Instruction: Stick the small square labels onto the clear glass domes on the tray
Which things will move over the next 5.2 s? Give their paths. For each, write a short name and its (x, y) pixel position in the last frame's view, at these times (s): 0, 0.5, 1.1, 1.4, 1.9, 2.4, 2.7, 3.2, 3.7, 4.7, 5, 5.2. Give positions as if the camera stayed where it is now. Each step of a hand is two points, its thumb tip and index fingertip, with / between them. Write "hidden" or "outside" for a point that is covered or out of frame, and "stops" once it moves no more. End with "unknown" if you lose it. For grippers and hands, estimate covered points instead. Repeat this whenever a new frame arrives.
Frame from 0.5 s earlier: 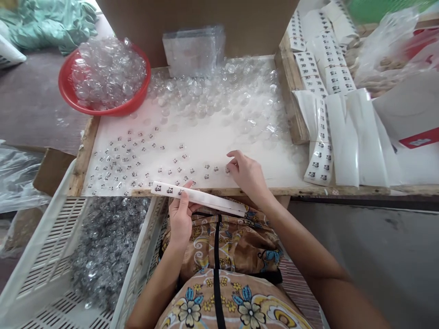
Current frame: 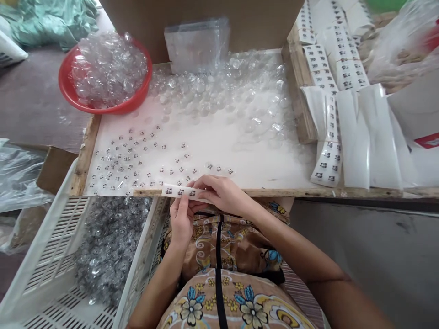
long white label backing strip: (204, 196) (209, 196) (208, 196) (209, 196) (211, 203) (206, 196) (211, 199) (212, 198) (211, 200) (211, 200) (221, 210) (218, 210)
small square label: (193, 193) (215, 166) (237, 144) (233, 149) hidden hidden hidden hidden hidden hidden hidden hidden
small square label: (180, 192) (178, 188) (179, 188) (179, 188) (184, 190) (227, 159) (250, 143) (247, 146) (220, 157) hidden hidden hidden
small square label: (169, 191) (166, 187) (168, 186) (168, 186) (173, 186) (176, 183) (177, 184) (176, 184) (175, 184) (175, 184) (191, 186) (191, 187)
left hand: (185, 193)/(192, 185) (185, 191)/(192, 184) (185, 191)/(191, 185) (186, 191)/(192, 185) (190, 194)/(197, 191) (202, 194)/(201, 191) (201, 195)/(202, 193) (202, 195)/(202, 189) (201, 196)/(200, 190) (203, 196)/(203, 194) (214, 200)/(213, 200) (214, 201)/(212, 202)
right hand: (198, 192)/(193, 192) (219, 165)/(220, 169) (241, 144)/(243, 145) (237, 148)/(234, 149) (194, 181)/(192, 179) (199, 178)/(199, 182) (251, 141)/(255, 144) (251, 145)/(253, 146) (225, 156)/(222, 153) (253, 154)/(252, 150) (200, 184)/(198, 181) (194, 183)/(193, 183)

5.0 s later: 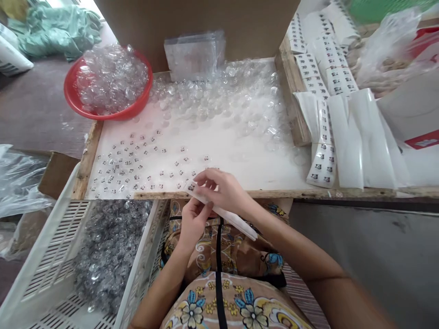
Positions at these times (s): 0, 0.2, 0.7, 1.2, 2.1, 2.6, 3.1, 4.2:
long white label backing strip: (221, 211) (218, 211) (218, 209) (220, 209) (202, 243) (152, 216) (163, 203) (167, 197)
small square label: (191, 187) (191, 189) (218, 170) (239, 155) (207, 164) hidden hidden hidden
small square label: hidden hidden hidden hidden hidden hidden (209, 187) (241, 155)
left hand: (214, 201)/(213, 201) (214, 202)/(212, 204) (213, 201)/(211, 202) (213, 201)/(213, 200) (186, 206)/(189, 203) (194, 204)/(199, 206) (188, 194)/(186, 186) (189, 192)/(188, 186)
right hand: (201, 186)/(199, 183) (195, 184)/(194, 184) (204, 178)/(205, 182) (241, 154)/(243, 156) (208, 162)/(201, 155) (198, 188)/(195, 190) (210, 185)/(207, 188) (244, 155)/(243, 154)

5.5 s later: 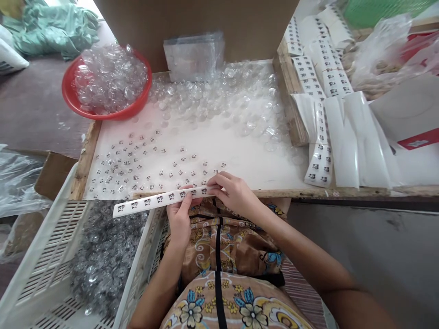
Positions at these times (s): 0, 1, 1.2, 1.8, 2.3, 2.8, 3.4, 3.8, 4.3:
long white label backing strip: (167, 198) (169, 195) (169, 196) (169, 196) (169, 194) (171, 196) (169, 194) (173, 197) (179, 193)
small square label: (204, 191) (236, 160) (237, 161) (224, 169) (226, 170) (226, 170) (226, 170) hidden hidden
right hand: (211, 189)/(208, 189) (239, 155)/(242, 158) (239, 157)/(241, 160) (228, 163)/(226, 153) (239, 152)/(234, 147) (238, 156)/(238, 146) (247, 164)/(247, 160) (213, 186)/(209, 179) (208, 188)/(205, 192)

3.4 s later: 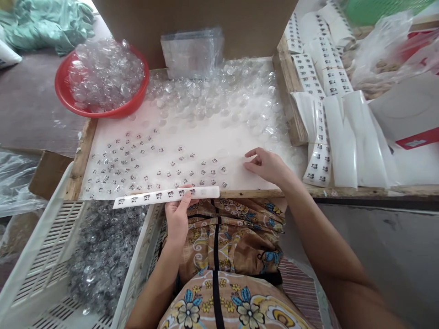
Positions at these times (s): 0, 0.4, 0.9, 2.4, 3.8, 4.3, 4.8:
long white label backing strip: (167, 195) (171, 198) (177, 193) (181, 195) (185, 194) stops
right hand: (246, 164)/(246, 160) (211, 186)/(208, 180) (207, 189)/(204, 192) (227, 169)/(223, 170) (215, 155)/(212, 153) (238, 145)/(233, 147) (228, 156)/(228, 150)

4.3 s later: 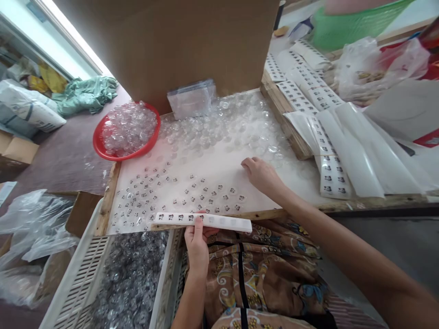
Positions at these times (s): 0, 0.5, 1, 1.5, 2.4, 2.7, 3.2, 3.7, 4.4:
long white label backing strip: (202, 220) (205, 223) (204, 223) (203, 221) (208, 221) (212, 219) (214, 221) stops
small square label: (201, 218) hidden hidden hidden (212, 219) (219, 218) (248, 184) (245, 187) hidden
right hand: (247, 167)/(243, 169) (239, 179)/(239, 172) (241, 181)/(241, 176) (245, 185)/(245, 176) (219, 217)/(211, 218) (222, 213)/(220, 217) (250, 186)/(251, 188) (248, 185)/(248, 185) (255, 159)/(251, 152)

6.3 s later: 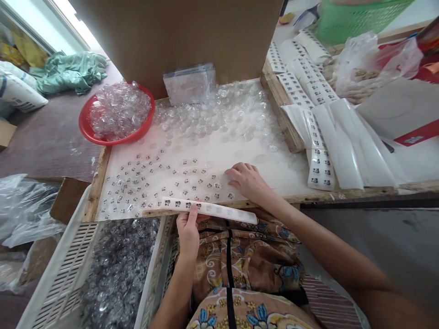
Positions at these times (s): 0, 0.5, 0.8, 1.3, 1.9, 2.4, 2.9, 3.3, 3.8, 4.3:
small square label: hidden hidden hidden (199, 206) (200, 203) (216, 172) (225, 163) (224, 165) stops
right hand: (232, 179)/(227, 174) (226, 164)/(225, 165) (215, 166)/(206, 165) (218, 170)/(217, 163) (204, 205)/(202, 205) (218, 174)/(218, 176) (229, 163)/(229, 164) (229, 164)/(227, 165) (225, 162)/(221, 165) (224, 164)/(223, 165)

